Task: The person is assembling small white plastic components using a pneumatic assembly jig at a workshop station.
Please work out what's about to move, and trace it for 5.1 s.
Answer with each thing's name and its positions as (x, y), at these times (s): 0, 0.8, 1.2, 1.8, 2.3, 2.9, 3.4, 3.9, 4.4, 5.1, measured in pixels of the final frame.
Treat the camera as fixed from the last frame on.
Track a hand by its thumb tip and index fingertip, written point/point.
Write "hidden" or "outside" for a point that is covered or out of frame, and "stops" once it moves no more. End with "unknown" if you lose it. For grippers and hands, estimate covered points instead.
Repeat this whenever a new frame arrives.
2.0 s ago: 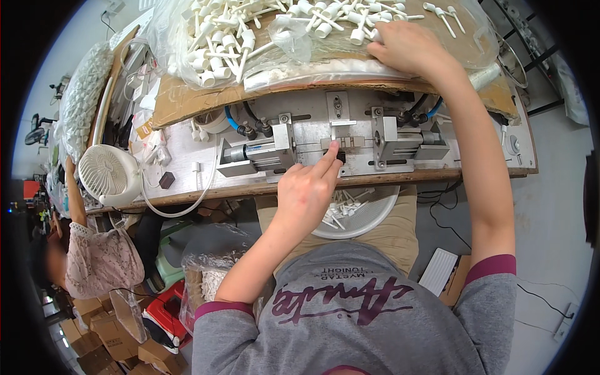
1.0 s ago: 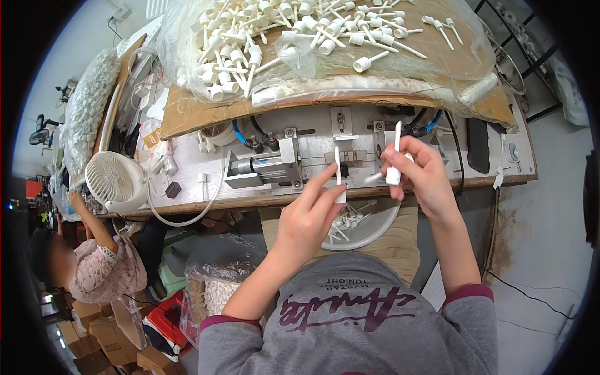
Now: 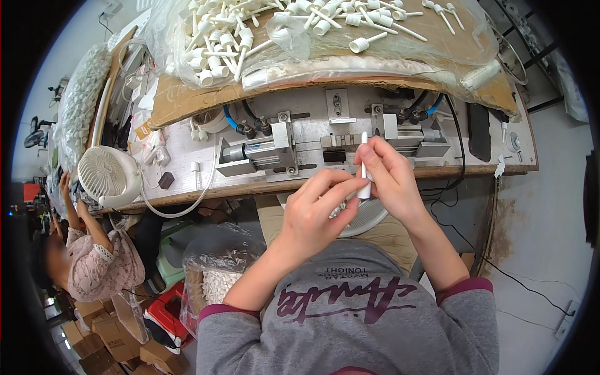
white plastic stem with cap: (364, 169) (334, 144) (337, 156) hidden hidden hidden hidden hidden hidden hidden
white plastic stem with cap: (339, 208) (388, 149) (362, 157) (328, 138) hidden hidden hidden hidden hidden hidden
white plastic stem with cap: (367, 42) (367, 42) (367, 42) (375, 33) (343, 156) (334, 146) (335, 150) hidden hidden hidden
white plastic stem with cap: hidden hidden hidden hidden hidden (367, 39) (383, 97) (334, 146) (334, 146) hidden
white plastic stem with cap: hidden hidden hidden hidden hidden hidden (346, 88) (288, 138) (303, 150) (333, 139)
left hand: (353, 201)/(359, 183) (329, 182)/(336, 162) (338, 143)/(334, 127) (370, 41)/(361, 33) (332, 183)/(336, 159) (333, 183)/(335, 168) (346, 177)/(339, 151) (295, 164)/(285, 125) (313, 185)/(306, 155) (338, 179)/(340, 163)
right hand: (363, 146)/(359, 161) (384, 176)/(391, 158) (365, 184)/(367, 168) (338, 178)/(336, 170) (397, 104)/(399, 96) (350, 47)/(366, 37) (377, 130)/(378, 100) (346, 184)/(342, 169) (338, 170)/(340, 156) (349, 34)/(343, 27)

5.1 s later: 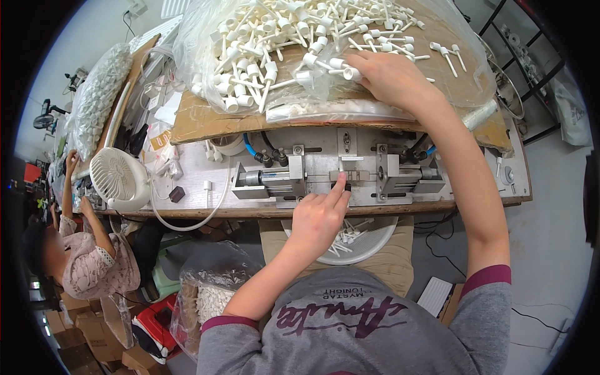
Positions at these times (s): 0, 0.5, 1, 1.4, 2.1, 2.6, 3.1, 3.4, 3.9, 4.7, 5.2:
white plastic stem with cap: (354, 73) (379, 46) (343, 108) (339, 191) (341, 173) hidden hidden hidden hidden hidden hidden
white plastic stem with cap: hidden (397, 39) (390, 83) (375, 81) (412, 120) (342, 177) (341, 184) hidden hidden hidden hidden
white plastic stem with cap: hidden hidden hidden hidden (358, 85) (364, 86) (326, 75) (338, 184) (343, 174) (341, 181) (341, 183)
white plastic stem with cap: hidden hidden hidden hidden (369, 96) (369, 96) (369, 96) (369, 96) (377, 74) (376, 192) (365, 210)
white plastic stem with cap: hidden hidden hidden hidden (388, 86) (388, 86) (388, 86) (388, 86) (397, 111) (408, 158) (389, 173)
left hand: (342, 209)/(345, 195) (355, 206)/(354, 183) (348, 142)/(353, 112) (341, 220)/(341, 204) (341, 211)/(343, 196) (354, 74)/(370, 65) (341, 81)/(337, 66) (334, 212)/(340, 191) (341, 208)/(345, 196) (340, 215)/(341, 201) (359, 227)/(369, 199)
right hand: (362, 76)/(357, 69) (371, 42)/(378, 55) (369, 73)/(368, 93) (366, 89)/(369, 79) (401, 134)/(403, 111) (350, 212)/(349, 203) (340, 204)/(344, 190) (391, 82)/(388, 66) (381, 79)/(381, 68) (393, 163)/(388, 163) (378, 179)/(373, 179)

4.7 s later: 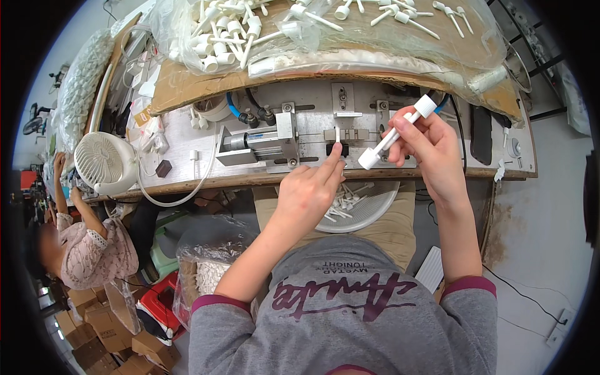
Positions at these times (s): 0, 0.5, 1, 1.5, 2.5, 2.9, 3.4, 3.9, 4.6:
white plastic stem with cap: (380, 150) (367, 172) (338, 136) (337, 153) hidden hidden hidden hidden hidden
white plastic stem with cap: (414, 115) (392, 131) (412, 127) (365, 154) (327, 183) hidden hidden hidden hidden
white plastic stem with cap: (312, 16) (312, 16) (312, 16) (312, 16) (327, 85) (349, 148) (351, 163) (348, 163) (343, 160)
left hand: (337, 179)/(338, 164) (360, 193)/(370, 160) (336, 174)/(341, 155) (339, 121)/(341, 105) (341, 100)/(322, 98) (367, 180)/(350, 168) (362, 188)/(349, 179) (359, 188)/(345, 180) (355, 193)/(342, 176)
right hand: (398, 120)/(391, 120) (380, 137)/(374, 138) (425, 132)/(397, 102) (365, 181)/(370, 165) outside unknown

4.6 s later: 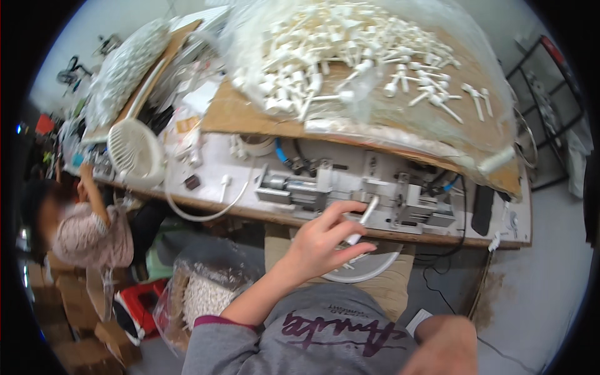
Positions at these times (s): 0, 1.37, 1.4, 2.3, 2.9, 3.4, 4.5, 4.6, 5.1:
white plastic stem with cap: (363, 220) (359, 192) (359, 192) hidden hidden hidden hidden hidden hidden
white plastic stem with cap: hidden (406, 107) (407, 107) (355, 203) (361, 201) hidden hidden hidden hidden
white plastic stem with cap: hidden hidden hidden (424, 185) (394, 209) (358, 193) hidden hidden hidden
white plastic stem with cap: hidden hidden hidden (383, 102) (383, 102) (384, 105) (359, 195) (362, 209) hidden
white plastic stem with cap: hidden hidden hidden (398, 121) (398, 121) (398, 121) (406, 194) (396, 210) (364, 195)
left hand: (368, 249)/(360, 233) (352, 230)/(356, 217) (351, 230)/(356, 216) (348, 235)/(358, 219) (361, 230)/(368, 212) (395, 114)/(387, 96) (355, 231)/(361, 214) (367, 220)/(371, 193) (379, 110)/(367, 93)
right hand: outside (408, 118)/(410, 105) (408, 119)/(411, 109) (406, 199)/(413, 178) (388, 233)/(395, 220) (359, 228)/(359, 217) (388, 216)/(401, 196) (381, 233)/(393, 217) (360, 232)/(363, 223)

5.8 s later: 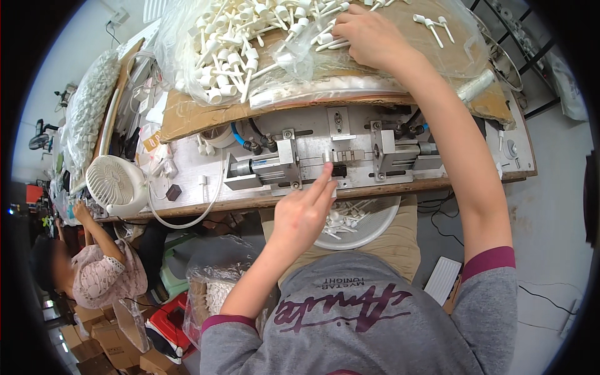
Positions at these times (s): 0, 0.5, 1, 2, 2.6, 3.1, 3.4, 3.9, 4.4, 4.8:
white plastic stem with cap: (328, 164) (336, 154) hidden hidden hidden hidden hidden hidden hidden hidden
white plastic stem with cap: (330, 39) (360, 90) (346, 141) (335, 178) hidden hidden hidden hidden hidden hidden
white plastic stem with cap: hidden hidden (353, 109) (365, 201) (335, 158) hidden hidden hidden hidden hidden
white plastic stem with cap: hidden (376, 82) (375, 128) (390, 157) (389, 166) (334, 175) (336, 154) (336, 175) hidden hidden
white plastic stem with cap: hidden hidden (362, 65) (362, 65) (362, 65) (362, 65) (361, 62) (363, 164) (334, 156) (334, 178)
white plastic stem with cap: hidden (335, 34) (335, 34) (335, 34) (335, 34) (335, 34) (335, 34) (335, 34) (335, 34) (363, 47)
left hand: (329, 200)/(333, 186) (338, 194)/(342, 176) (342, 170)/(340, 142) (355, 230)/(364, 204) (338, 195)/(339, 179) (332, 202)/(335, 187) (338, 192)/(340, 177) (334, 124)/(326, 106) (323, 47)/(324, 40) (358, 51)/(356, 38)
right hand: (347, 34)/(334, 28) (380, 95)/(367, 76) (375, 135)/(364, 116) (383, 158)/(378, 148) (391, 158)/(385, 158) (359, 82)/(372, 66) (351, 72)/(359, 63) (367, 187)/(366, 173) (346, 193)/(345, 185) (356, 117)/(363, 105)

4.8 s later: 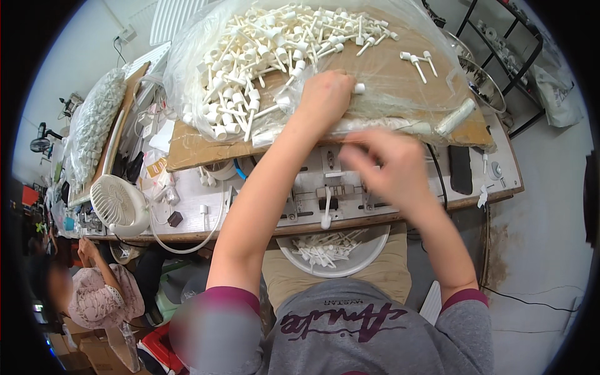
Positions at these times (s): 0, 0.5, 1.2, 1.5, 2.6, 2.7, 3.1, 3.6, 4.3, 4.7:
white plastic stem with cap: (354, 89) (323, 186) (337, 180) (341, 186) hidden hidden hidden hidden hidden hidden
white plastic stem with cap: (407, 56) (381, 72) (337, 102) (333, 104) (316, 193) (311, 200) (329, 193) (328, 195) hidden hidden
white plastic stem with cap: (418, 67) hidden hidden hidden (344, 154) (357, 147) (358, 161) (358, 189) (329, 196) (328, 190)
white plastic stem with cap: (430, 62) hidden hidden hidden (350, 151) (366, 147) (366, 161) (366, 189) (350, 202) (354, 202)
left hand: (350, 92)/(349, 79) (344, 214)/(338, 193) (343, 213)/(339, 204) (350, 215)/(345, 210) (313, 203)/(309, 181) (314, 213)/(312, 193) (332, 226)/(334, 210) (345, 226)/(342, 202) (334, 228)/(330, 214) (335, 223)/(332, 209)
right hand: (347, 156)/(353, 145) (394, 65)/(393, 56) (361, 90)/(346, 73) (342, 98)/(349, 86) (359, 174)/(349, 158) (369, 166)/(363, 150) (368, 183)/(362, 168) (364, 211)/(361, 197) (354, 225)/(352, 208) (356, 227)/(357, 210)

